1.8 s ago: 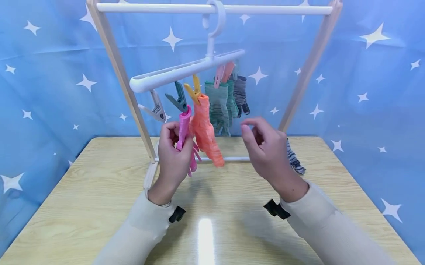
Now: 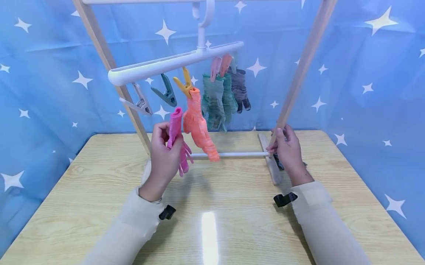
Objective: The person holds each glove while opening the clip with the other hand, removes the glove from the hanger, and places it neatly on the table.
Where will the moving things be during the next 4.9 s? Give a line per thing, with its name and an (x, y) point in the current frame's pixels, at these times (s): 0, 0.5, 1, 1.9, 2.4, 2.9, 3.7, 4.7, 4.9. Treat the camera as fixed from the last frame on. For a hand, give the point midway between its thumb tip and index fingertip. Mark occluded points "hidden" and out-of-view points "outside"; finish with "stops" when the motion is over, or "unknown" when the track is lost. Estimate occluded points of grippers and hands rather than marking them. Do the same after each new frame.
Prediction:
pink glove: (178, 140) (161, 159) (133, 166) (137, 158) (138, 162) (142, 163) (143, 161) (135, 160) (135, 160)
left hand: (181, 132) (152, 141) (122, 148) (130, 141) (132, 147) (133, 147) (133, 148) (136, 139) (139, 139)

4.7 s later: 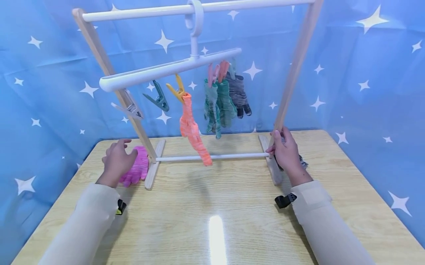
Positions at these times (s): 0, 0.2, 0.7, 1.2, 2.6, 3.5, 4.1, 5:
left hand: (138, 145) (141, 144) (153, 147) (167, 147) (189, 113) (186, 118) (189, 122) (190, 121)
right hand: (281, 127) (281, 127) (281, 127) (280, 127) (280, 127) (281, 128) (280, 127) (240, 116)

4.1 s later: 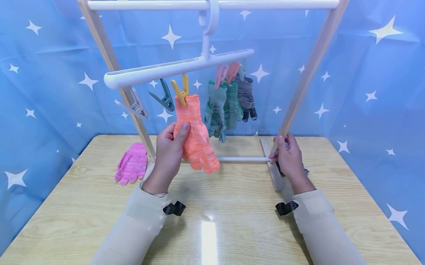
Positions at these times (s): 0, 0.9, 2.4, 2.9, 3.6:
orange glove: (195, 135) (198, 133) (204, 140) (205, 142) (207, 143)
yellow clip: (181, 91) (181, 91) (192, 95) (194, 93) (195, 92)
left hand: (195, 123) (197, 122) (205, 128) (206, 129) (208, 130)
right hand: (286, 132) (250, 120) (196, 91) (195, 92) (198, 91)

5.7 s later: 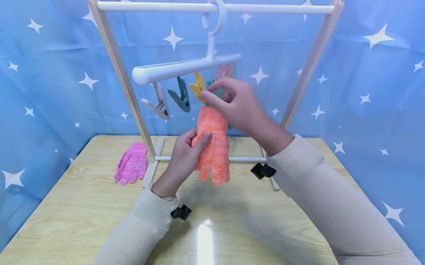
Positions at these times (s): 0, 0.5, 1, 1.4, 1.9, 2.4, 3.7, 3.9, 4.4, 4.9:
orange glove: (213, 145) (213, 144) (212, 143) (213, 144) (214, 144) (214, 144) (215, 145) (214, 147) (204, 152) (195, 157)
left hand: (217, 135) (217, 134) (217, 133) (216, 133) (218, 134) (218, 135) (219, 135) (219, 138) (209, 143) (199, 151)
right hand: (210, 94) (247, 107) (268, 124) (288, 131) (284, 131) (279, 140) (275, 150) stops

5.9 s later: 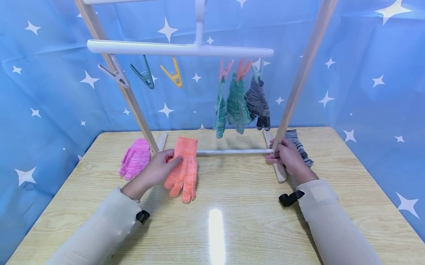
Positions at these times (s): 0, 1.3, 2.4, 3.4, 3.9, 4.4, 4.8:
orange glove: (183, 169) (177, 185) (177, 187) stops
left hand: (185, 161) (179, 173) (180, 175) (195, 156) (206, 129) (214, 111) (219, 99)

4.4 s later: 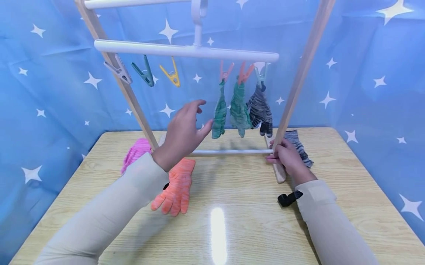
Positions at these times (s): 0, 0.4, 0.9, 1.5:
left hand: (214, 111) (219, 100) (225, 83) (234, 73)

